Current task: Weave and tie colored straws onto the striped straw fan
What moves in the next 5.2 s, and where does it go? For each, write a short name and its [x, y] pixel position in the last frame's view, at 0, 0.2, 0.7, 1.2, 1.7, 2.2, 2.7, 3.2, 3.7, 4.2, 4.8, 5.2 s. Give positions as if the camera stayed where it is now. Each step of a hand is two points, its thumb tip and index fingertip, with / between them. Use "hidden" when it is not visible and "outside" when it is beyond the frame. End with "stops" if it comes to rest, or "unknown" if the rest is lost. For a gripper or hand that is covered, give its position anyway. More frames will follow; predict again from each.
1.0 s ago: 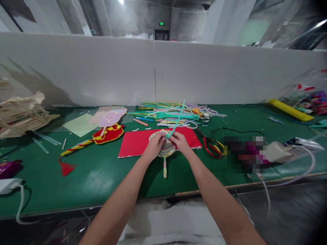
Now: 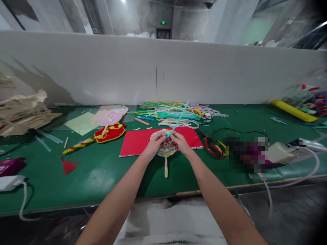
teal pipe-cleaner straw: [178, 121] [178, 120] [166, 120] [155, 120] [153, 122] [156, 122] [165, 116] [166, 119] [171, 119] [160, 120] [149, 126] [146, 128]
left hand: [166, 137]/[167, 139] [166, 136]/[166, 139] [165, 135]/[164, 139] [165, 136]/[165, 140] [166, 139]/[167, 142] [166, 141]/[167, 144] [164, 136]/[165, 132] [164, 138]/[168, 134] [166, 139]/[169, 135] [166, 141]/[167, 139] [165, 137]/[164, 136] [164, 136]/[163, 135]
right hand: [170, 136]/[170, 139] [168, 137]/[169, 139] [168, 138]/[168, 139] [168, 138]/[167, 138] [169, 141]/[169, 142] [170, 143]/[170, 144] [169, 136]/[170, 137] [168, 137]/[167, 137] [169, 140]/[167, 138] [168, 141]/[169, 142] [167, 138]/[167, 138] [166, 137]/[167, 138]

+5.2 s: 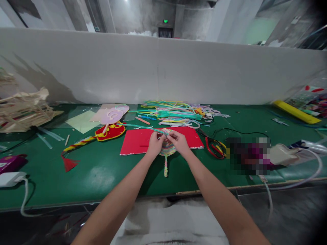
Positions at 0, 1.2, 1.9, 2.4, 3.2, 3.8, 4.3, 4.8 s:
teal pipe-cleaner straw: [147, 127] [147, 128] [151, 126] [158, 120] [160, 114] [166, 118] [164, 117] [162, 118]
left hand: [165, 135]/[163, 134] [165, 135]/[164, 133] [166, 135]/[166, 138] [167, 136]/[167, 139] [167, 137]/[168, 140] [170, 140]/[167, 144] [169, 138]/[169, 141] [170, 137]/[169, 141]

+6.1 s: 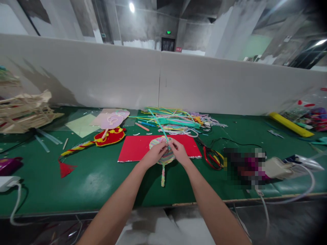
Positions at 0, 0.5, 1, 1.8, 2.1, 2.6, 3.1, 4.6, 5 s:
teal pipe-cleaner straw: [160, 126] [161, 127] [163, 126] [165, 126] [164, 126] [162, 129] [162, 127] [150, 136] [147, 140]
left hand: [167, 149]/[168, 151] [168, 147]/[168, 149] [167, 146]/[168, 149] [168, 146]/[169, 148] [168, 149]/[168, 151] [167, 146]/[168, 148] [166, 146]/[165, 149] [166, 145]/[162, 144] [166, 143]/[164, 145]

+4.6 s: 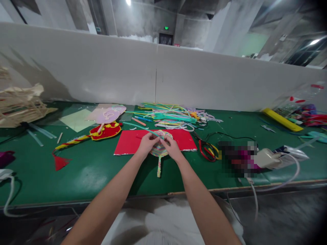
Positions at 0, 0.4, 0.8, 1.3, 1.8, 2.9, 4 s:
teal pipe-cleaner straw: [146, 129] [143, 133] [141, 136] [140, 136] [138, 142] [139, 142] [164, 119]
left hand: [161, 138]/[158, 138] [161, 136]/[160, 138] [162, 137]/[160, 138] [162, 137]/[160, 138] [163, 138]/[161, 144] [164, 140]/[164, 142] [162, 138]/[165, 133]
right hand: [162, 140]/[159, 140] [164, 138]/[163, 142] [167, 136]/[165, 141] [166, 136]/[164, 141] [165, 138]/[165, 143] [167, 138]/[167, 142] [169, 137]/[166, 138]

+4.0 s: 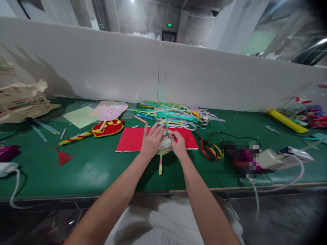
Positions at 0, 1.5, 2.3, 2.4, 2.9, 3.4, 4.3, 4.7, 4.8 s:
teal pipe-cleaner straw: [166, 117] [143, 138] [167, 133] [166, 133] [159, 124] [154, 124] [162, 133] stops
left hand: [164, 136]/[167, 131] [161, 137]/[164, 136] [166, 133]/[166, 136] [165, 132]/[166, 133] [157, 129]/[158, 127] [155, 125]/[154, 126] [159, 130]/[159, 134] stops
right hand: [171, 135]/[168, 136] [170, 134]/[167, 138] [169, 131]/[169, 135] [169, 131]/[169, 135] [163, 123]/[161, 126] [160, 130]/[157, 130] [175, 132]/[172, 132] [174, 132]/[170, 129] [173, 131]/[170, 125]

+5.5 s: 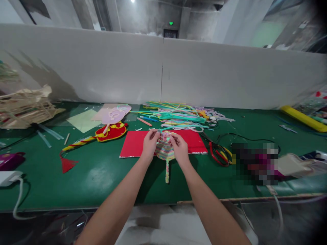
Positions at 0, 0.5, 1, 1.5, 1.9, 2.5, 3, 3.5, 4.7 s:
teal pipe-cleaner straw: [168, 138] [193, 136] [189, 136] [189, 132] [189, 130] [186, 129] [185, 128] [179, 128] [175, 128]
left hand: [160, 132]/[160, 133] [167, 135]/[169, 140] [170, 138]/[170, 138] [168, 139]/[170, 141] [168, 139]/[170, 141] [168, 140]/[169, 143] [166, 137]/[168, 140] [166, 136]/[165, 140] [168, 139]/[166, 143]

